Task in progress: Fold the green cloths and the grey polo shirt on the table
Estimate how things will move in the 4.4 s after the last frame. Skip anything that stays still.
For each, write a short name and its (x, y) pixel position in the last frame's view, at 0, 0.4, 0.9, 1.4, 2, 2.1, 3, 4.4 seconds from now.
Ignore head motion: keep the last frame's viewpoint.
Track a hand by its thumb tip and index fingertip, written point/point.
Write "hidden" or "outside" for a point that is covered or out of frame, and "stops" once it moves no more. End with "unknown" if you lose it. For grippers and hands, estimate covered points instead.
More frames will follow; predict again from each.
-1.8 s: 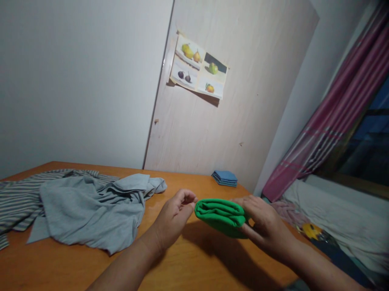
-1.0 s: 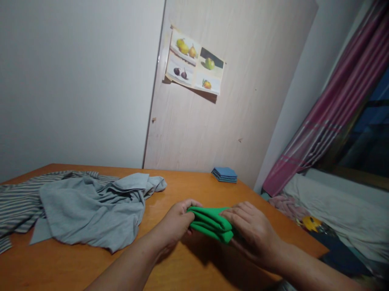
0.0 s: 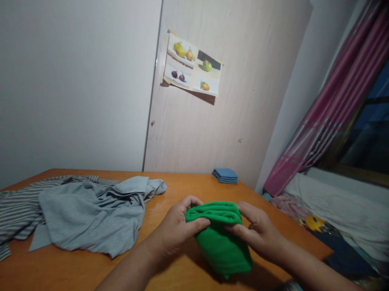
folded green cloth: (220, 237) (222, 231) (222, 234) (218, 233) (204, 225) (204, 225) hidden (197, 246)
left hand: (209, 222)/(204, 213) (202, 219)/(205, 222) (201, 213)/(204, 220) (220, 253)/(214, 210) (199, 206)/(197, 207) (197, 203)/(196, 205) unknown
right hand: (229, 226)/(228, 222) (232, 228)/(231, 226) (232, 229)/(234, 229) (217, 234)/(227, 229) (223, 241)/(217, 219) (222, 232)/(220, 219) (224, 214)/(216, 235) (218, 234)/(203, 220)

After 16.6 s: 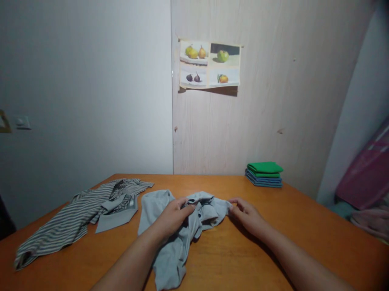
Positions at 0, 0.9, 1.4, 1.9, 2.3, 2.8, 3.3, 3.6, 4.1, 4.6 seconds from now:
grey polo shirt: (179, 226) (192, 228) (193, 221) (196, 220) (195, 219) (192, 221) (194, 235) (192, 237) (188, 235) (185, 233)
left hand: (198, 205)/(198, 210) (170, 186)/(166, 184) (213, 262)/(207, 240) (191, 217)/(193, 220) (182, 200)/(181, 204) (207, 231)/(203, 234) (204, 224)/(206, 213) (195, 213)/(195, 217) (212, 223)/(217, 223) (224, 256)/(229, 253)
right hand: (230, 208)/(228, 207) (255, 194)/(256, 194) (232, 219)/(231, 214) (264, 187)/(262, 192) (257, 192)/(258, 190) (240, 199)/(242, 210) (230, 214)/(226, 215) (231, 247)/(223, 223) (233, 234)/(224, 228) (230, 227)/(228, 223)

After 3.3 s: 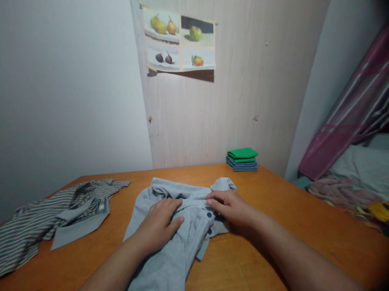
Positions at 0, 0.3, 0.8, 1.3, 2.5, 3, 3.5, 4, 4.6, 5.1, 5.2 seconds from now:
grey polo shirt: (181, 226) (180, 228) (177, 227) (171, 226) (170, 227) (169, 227) (169, 226) (169, 225) (171, 229) (167, 229) (167, 229)
left hand: (183, 217)/(186, 205) (174, 207)/(175, 212) (190, 215)/(195, 214) (202, 246)/(208, 241) (194, 228)/(193, 225) (194, 224)/(196, 223) (195, 224)/(196, 221) (192, 219)/(194, 220) (180, 206)/(181, 207) (190, 223)/(198, 219) (190, 226)/(196, 224)
right hand: (209, 203)/(206, 205) (210, 234)/(203, 212) (212, 222)/(204, 217) (209, 216)/(207, 212) (203, 230)/(205, 227) (201, 224)/(202, 223) (199, 221)/(202, 222) (198, 222)/(203, 220) (199, 228)/(199, 223) (202, 226)/(197, 224) (203, 226)/(197, 224)

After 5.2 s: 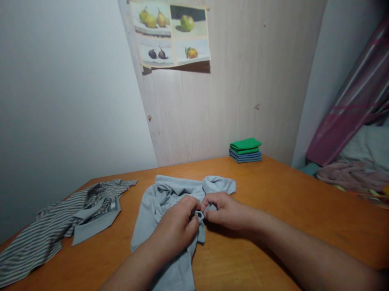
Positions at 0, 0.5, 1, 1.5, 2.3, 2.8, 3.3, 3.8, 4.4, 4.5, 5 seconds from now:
grey polo shirt: (174, 221) (174, 221) (175, 222) (175, 222) (173, 220) (173, 218) (177, 217) (176, 211) (177, 212) (177, 214) (178, 218)
left hand: (196, 218)/(201, 216) (194, 216)/(194, 218) (197, 216)/(199, 217) (201, 219)/(200, 218) (197, 213)/(197, 214) (196, 212)/(198, 213) (189, 202)/(190, 205) (162, 188)/(162, 190) (166, 186)/(161, 190) (167, 192)/(163, 190) (173, 191)/(172, 195)
right hand: (208, 217)/(202, 216) (204, 220)/(201, 216) (204, 217)/(205, 217) (206, 220)/(205, 220) (205, 215)/(203, 213) (204, 213)/(203, 213) (207, 195)/(210, 197) (226, 171)/(227, 175) (224, 173)/(225, 177) (224, 174)/(225, 178) (216, 185)/(219, 189)

